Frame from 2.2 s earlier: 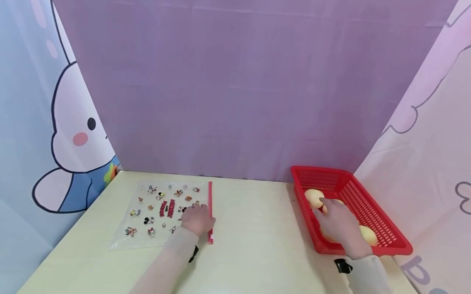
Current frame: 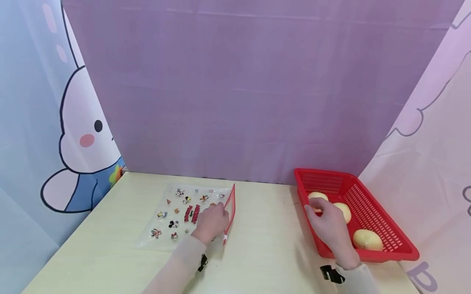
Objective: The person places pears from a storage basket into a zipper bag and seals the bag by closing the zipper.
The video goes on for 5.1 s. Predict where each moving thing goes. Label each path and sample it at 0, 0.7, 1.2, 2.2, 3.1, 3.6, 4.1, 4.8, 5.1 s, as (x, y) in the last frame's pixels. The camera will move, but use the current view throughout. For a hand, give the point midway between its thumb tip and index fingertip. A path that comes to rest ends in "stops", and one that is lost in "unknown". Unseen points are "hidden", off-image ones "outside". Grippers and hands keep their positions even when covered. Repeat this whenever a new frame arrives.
clear cartoon-print zipper bag: (188, 216) (198, 214) (204, 212) (228, 206) (231, 204) (232, 205) (236, 207) (234, 205) (232, 204)
left hand: (223, 214) (233, 213) (237, 214) (208, 189) (214, 183) (219, 183) stops
right hand: (305, 204) (250, 211) (241, 214) (259, 206) (267, 192) (266, 193) (286, 199) (320, 212) (322, 222)

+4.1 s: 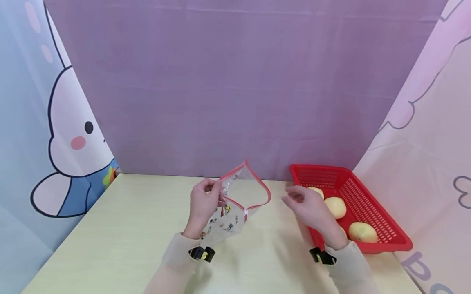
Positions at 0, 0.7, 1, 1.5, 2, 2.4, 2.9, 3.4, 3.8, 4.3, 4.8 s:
pale yellow pear: (333, 233) (333, 233) (333, 233) (327, 228) (326, 222) (327, 214) (326, 203) (313, 196) (297, 194) (283, 192) (276, 191)
right hand: (283, 195) (316, 207) (318, 217) (319, 229) (317, 225) (316, 216) (317, 204) (304, 196) (287, 194) (275, 189) (268, 187)

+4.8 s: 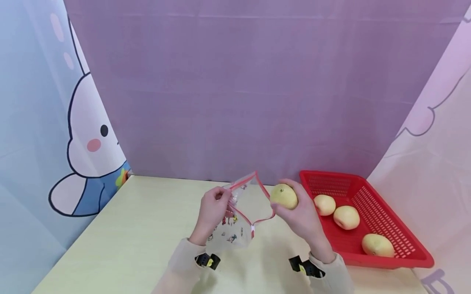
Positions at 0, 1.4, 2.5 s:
clear cartoon-print zipper bag: (236, 214) (236, 213) (226, 206)
pale yellow pear: (283, 198) (252, 211) (216, 218)
left hand: (230, 193) (234, 194) (211, 182)
right hand: (276, 193) (250, 205) (297, 202)

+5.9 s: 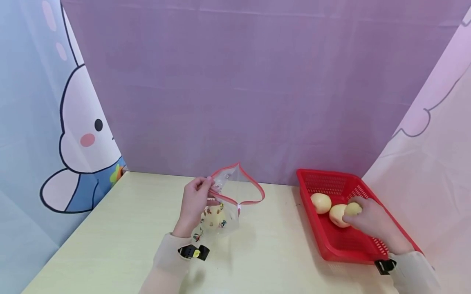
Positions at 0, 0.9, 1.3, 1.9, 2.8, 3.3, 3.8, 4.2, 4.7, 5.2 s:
pale yellow pear: (355, 212) (333, 194) (318, 191) (295, 189) (261, 182) (249, 184) (242, 187) (230, 224) stops
right hand: (344, 212) (324, 196) (310, 194) (287, 192) (253, 182) (240, 185) (233, 183) (240, 179) (259, 175) (280, 174)

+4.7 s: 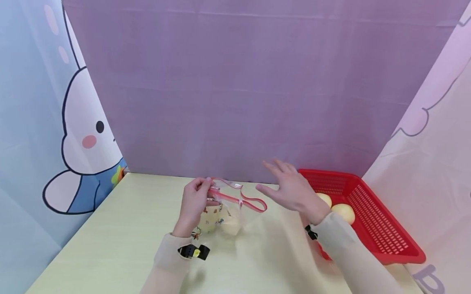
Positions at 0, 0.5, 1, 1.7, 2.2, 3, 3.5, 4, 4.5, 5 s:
pale yellow pear: (344, 214) (344, 214) (344, 214) (344, 214) (344, 214) (345, 217) (343, 207) (340, 195) (337, 187) (328, 182)
right hand: (259, 175) (280, 174) (300, 173) (328, 191) (326, 202) (334, 211) unknown

